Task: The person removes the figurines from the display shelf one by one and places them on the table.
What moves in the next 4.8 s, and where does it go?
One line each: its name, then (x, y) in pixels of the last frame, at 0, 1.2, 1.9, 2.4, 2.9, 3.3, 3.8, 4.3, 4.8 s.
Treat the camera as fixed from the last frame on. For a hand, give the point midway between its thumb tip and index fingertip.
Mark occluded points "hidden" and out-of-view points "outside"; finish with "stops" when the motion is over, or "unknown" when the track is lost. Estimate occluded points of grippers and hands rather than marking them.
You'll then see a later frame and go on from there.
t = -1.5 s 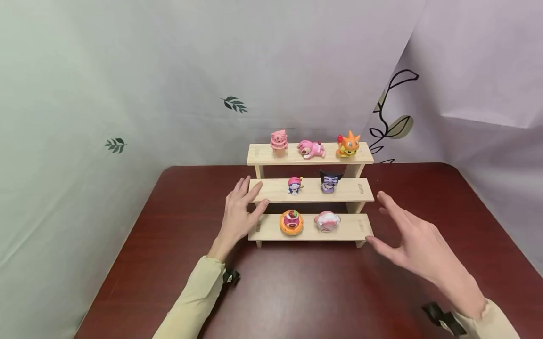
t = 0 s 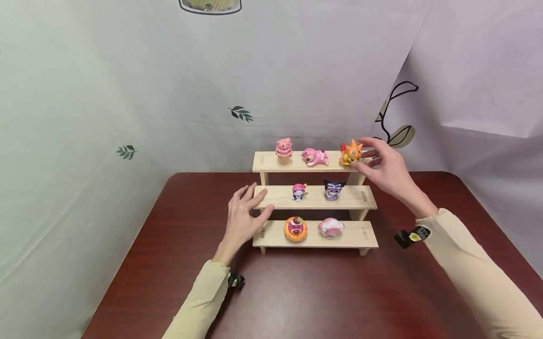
orange Charmander figurine: (351, 153) (351, 154) (352, 160) (350, 171) (345, 184) (341, 193) (334, 209) (325, 225) (314, 243)
right hand: (354, 153) (352, 155) (353, 162) (351, 174) (346, 187) (343, 196) (334, 213) (324, 230) (314, 247)

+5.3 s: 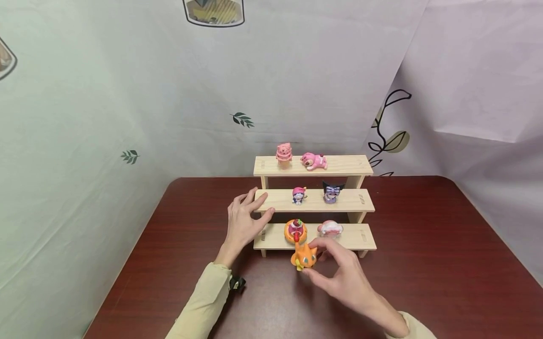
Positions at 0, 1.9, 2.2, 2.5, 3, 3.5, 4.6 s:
orange Charmander figurine: (304, 257) (274, 292) (270, 295) (268, 297) stops
right hand: (303, 264) (272, 301) (268, 304) (265, 307) (263, 308) (261, 307) (294, 275)

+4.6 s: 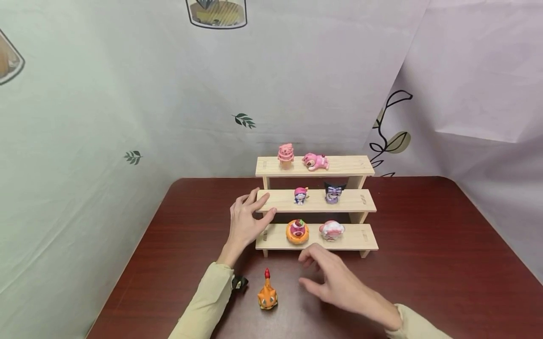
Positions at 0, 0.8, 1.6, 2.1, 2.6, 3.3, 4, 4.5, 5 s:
right hand: (296, 275) (331, 196) (332, 168) (327, 162) (320, 163) (315, 163) (316, 162) (316, 164) (321, 165)

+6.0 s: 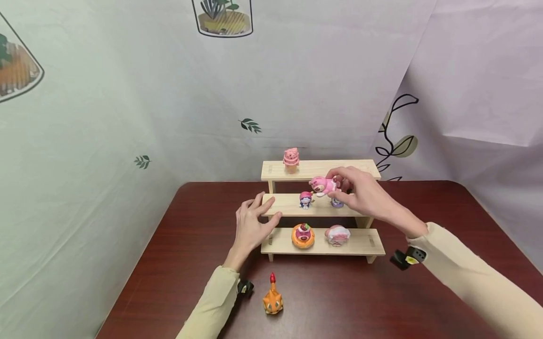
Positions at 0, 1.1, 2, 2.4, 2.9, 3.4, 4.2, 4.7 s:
pink lying bear figurine: (324, 186) (322, 224) (315, 255) (310, 265) (306, 280) (301, 289) (299, 294) (298, 297)
right hand: (326, 188) (324, 227) (315, 258) (310, 269) (305, 285) (300, 294) (297, 299) (296, 302)

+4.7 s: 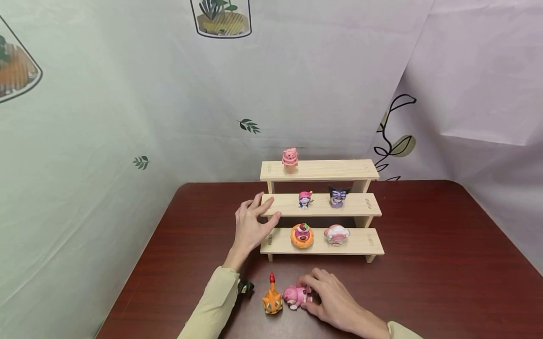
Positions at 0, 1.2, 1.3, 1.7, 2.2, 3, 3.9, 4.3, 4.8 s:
right hand: (296, 301) (304, 285) (305, 279) (312, 236) (311, 191) (297, 162) (286, 158) stops

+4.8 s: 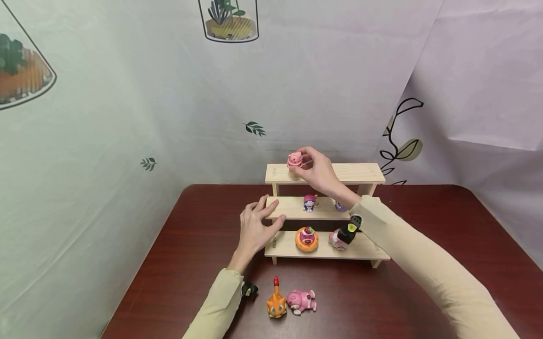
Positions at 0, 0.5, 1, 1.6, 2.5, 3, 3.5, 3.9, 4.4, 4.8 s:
pink ice cream bear figurine: (295, 162) (298, 163) (302, 166) (308, 174) (316, 191) (321, 206) (325, 225) (327, 235) (330, 249) (329, 257)
right hand: (290, 162) (293, 163) (296, 168) (302, 176) (310, 193) (316, 209) (317, 228) (320, 240) (323, 253) (323, 261)

